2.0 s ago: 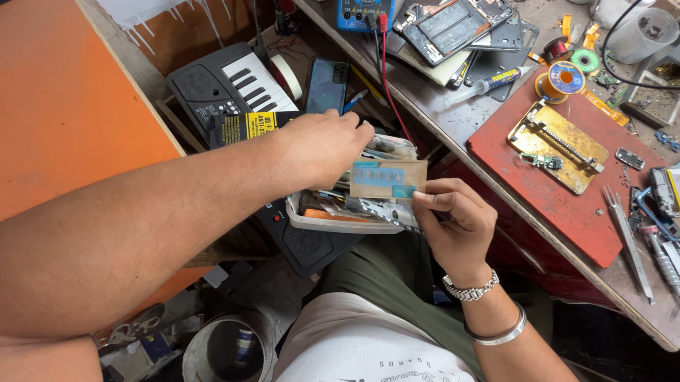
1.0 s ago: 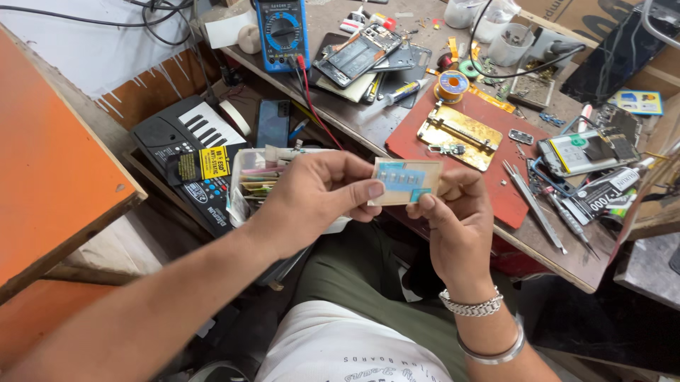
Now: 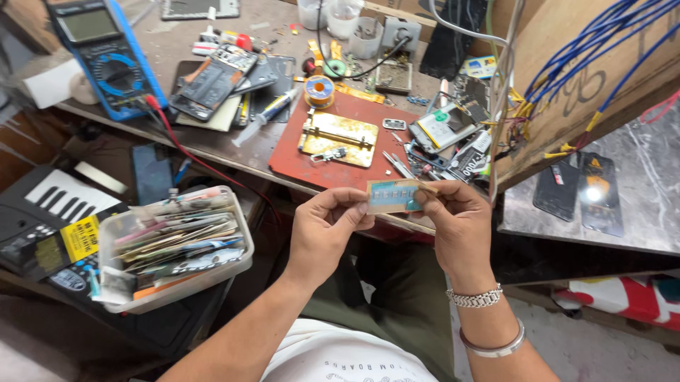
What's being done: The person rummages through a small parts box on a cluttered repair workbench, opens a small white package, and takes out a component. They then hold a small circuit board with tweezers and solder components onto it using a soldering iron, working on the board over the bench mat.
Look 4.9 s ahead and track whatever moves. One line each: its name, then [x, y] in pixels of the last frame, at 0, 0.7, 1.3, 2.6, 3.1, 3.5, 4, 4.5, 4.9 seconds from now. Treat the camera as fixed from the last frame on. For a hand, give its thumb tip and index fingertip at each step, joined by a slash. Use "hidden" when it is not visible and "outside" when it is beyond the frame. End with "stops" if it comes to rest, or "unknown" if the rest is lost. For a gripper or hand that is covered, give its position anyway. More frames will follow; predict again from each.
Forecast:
brown packet with teal labels: [395, 196] [416, 189] [399, 178] [393, 177] stops
blue strip of connectors: [392, 195] [381, 195] [363, 190] [366, 193] stops
left hand: [363, 205]/[368, 197] [364, 192]/[365, 196] [360, 192]/[359, 172] [365, 206]/[370, 198] [363, 207]/[367, 198] [363, 207]/[367, 198] [364, 211]/[370, 202] [362, 211]/[368, 201] [364, 211]/[370, 207]
right hand: [424, 196]/[426, 187] [437, 189]/[440, 183] [410, 189]/[419, 169] [390, 204]/[379, 200] [387, 203]/[375, 199] [388, 202]/[376, 200] stops

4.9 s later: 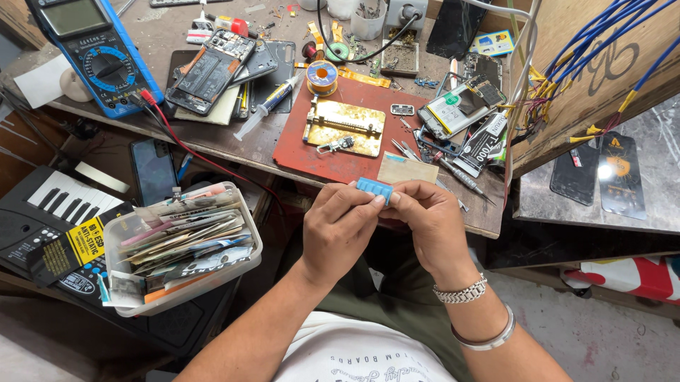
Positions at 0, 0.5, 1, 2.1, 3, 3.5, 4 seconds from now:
blue strip of connectors: [374, 190] [385, 199] [378, 195] [350, 177] [362, 190] [367, 198] [371, 201]
left hand: [376, 204]/[382, 200] [383, 213]/[379, 197] [377, 203]/[377, 185] [345, 179]/[344, 162] [353, 184]/[356, 166] [367, 193]/[358, 177] [371, 193]/[356, 177]
right hand: [397, 196]/[391, 194] [390, 200]/[390, 201] [389, 196]/[385, 199] [408, 197]/[390, 162] [410, 188]/[408, 172] [401, 185]/[410, 165] [390, 189]/[393, 175]

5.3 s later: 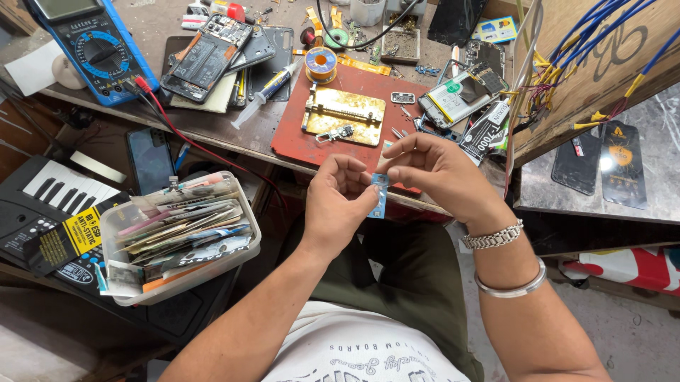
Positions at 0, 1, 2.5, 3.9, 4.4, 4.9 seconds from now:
brown packet with teal labels: [391, 158] [391, 158] [419, 166] [365, 169] [364, 190] [369, 196]
blue strip of connectors: [377, 196] [268, 211] [461, 153] [383, 184] [385, 185] [398, 172]
left hand: [377, 188]/[365, 170] [261, 184]/[250, 184] [399, 172]/[411, 142] [330, 122]/[362, 117] [341, 149]/[367, 142] [350, 186]/[383, 155]
right hand: [393, 174]/[390, 158] [277, 198]/[273, 173] [485, 143]/[500, 137] [407, 170]/[424, 170] [409, 169]/[425, 170] [426, 165]/[449, 165]

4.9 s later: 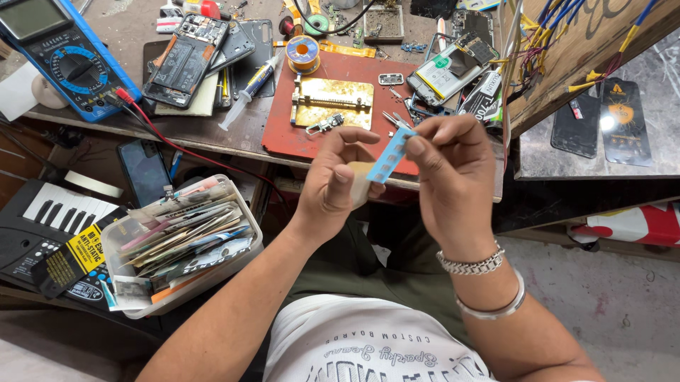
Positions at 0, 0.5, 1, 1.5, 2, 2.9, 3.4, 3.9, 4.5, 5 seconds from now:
brown packet with teal labels: [359, 183] [360, 191] [195, 206] hidden hidden hidden hidden hidden hidden hidden
blue strip of connectors: [390, 155] [364, 193] hidden hidden hidden hidden hidden hidden hidden hidden
stack of spare-part packets: [187, 241] [187, 241] [187, 241] [206, 233] [213, 237] [211, 232] [218, 226] [218, 229] stops
left hand: [341, 175]/[374, 139] [341, 176]/[379, 135] [224, 140]/[241, 79] [164, 270]/[153, 233] [162, 243]/[175, 231] [170, 233]/[176, 216] [185, 265]/[172, 228] [182, 267]/[173, 228] [181, 272]/[183, 222] [181, 277]/[181, 225]
right hand: [418, 145]/[441, 141] [379, 174]/[372, 162] [254, 163]/[255, 118] [197, 209]/[179, 208] [198, 234]/[192, 223] [215, 238]/[205, 226] [226, 226]/[220, 222] [223, 222]/[215, 217] [211, 255]/[204, 246] [217, 241]/[208, 231]

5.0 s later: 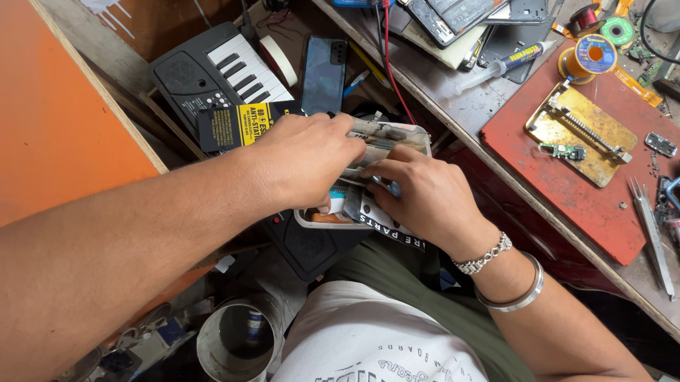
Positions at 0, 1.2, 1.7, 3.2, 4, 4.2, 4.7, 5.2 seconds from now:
brown packet with teal labels: hidden [359, 206] [355, 174] hidden hidden hidden hidden hidden
white packet with teal label: hidden hidden hidden [390, 183] [429, 161] [431, 153] [461, 160] [453, 142]
stack of spare-part packets: [359, 173] [377, 171] [366, 187] [373, 175] [369, 182] [370, 185] [363, 196] [378, 185]
left hand: [322, 203]/[349, 156] [323, 195]/[347, 156] [342, 202]/[359, 153] [343, 209]/[370, 158] [341, 209]/[376, 144] [341, 206]/[375, 142] [338, 205]/[375, 138] [344, 175]/[345, 157]
right hand: [374, 192]/[369, 177] [385, 212]/[380, 213] [380, 181]/[372, 170] [395, 195]/[399, 167] [468, 146]/[467, 153] [495, 145]/[487, 150] [539, 169]/[540, 184] [507, 150]/[508, 155]

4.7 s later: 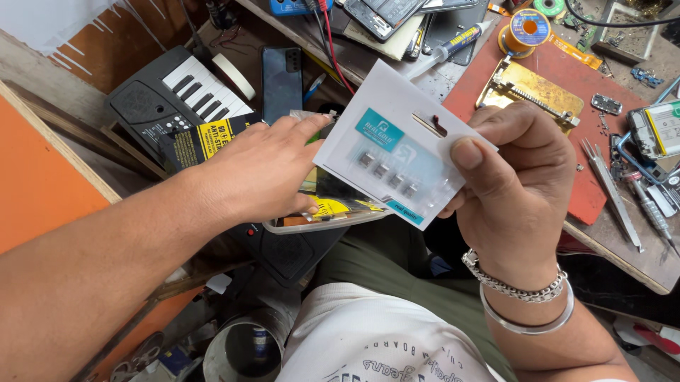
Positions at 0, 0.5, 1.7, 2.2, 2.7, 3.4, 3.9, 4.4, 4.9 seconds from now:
white packet with teal label: [402, 146] [401, 130] [559, 160] [573, 158] [557, 161] [546, 174] [543, 184] [544, 178] [540, 173]
stack of spare-part packets: [331, 196] [341, 183] [331, 174] stops
left hand: [307, 208]/[333, 138] [306, 178]/[303, 160] [531, 174]/[522, 138] [545, 169]/[529, 147] [541, 176]/[545, 166] [543, 191]/[539, 185] [545, 194]/[536, 187] [550, 198]/[553, 181] [550, 198]/[551, 172]
right hand: [470, 144]/[477, 159] [452, 131]/[455, 136] [575, 193]/[582, 165] [584, 200]/[616, 174] [577, 195]/[574, 181] [569, 192]/[550, 183] [559, 208]/[545, 199] [556, 195]/[549, 191] [579, 187]/[571, 187]

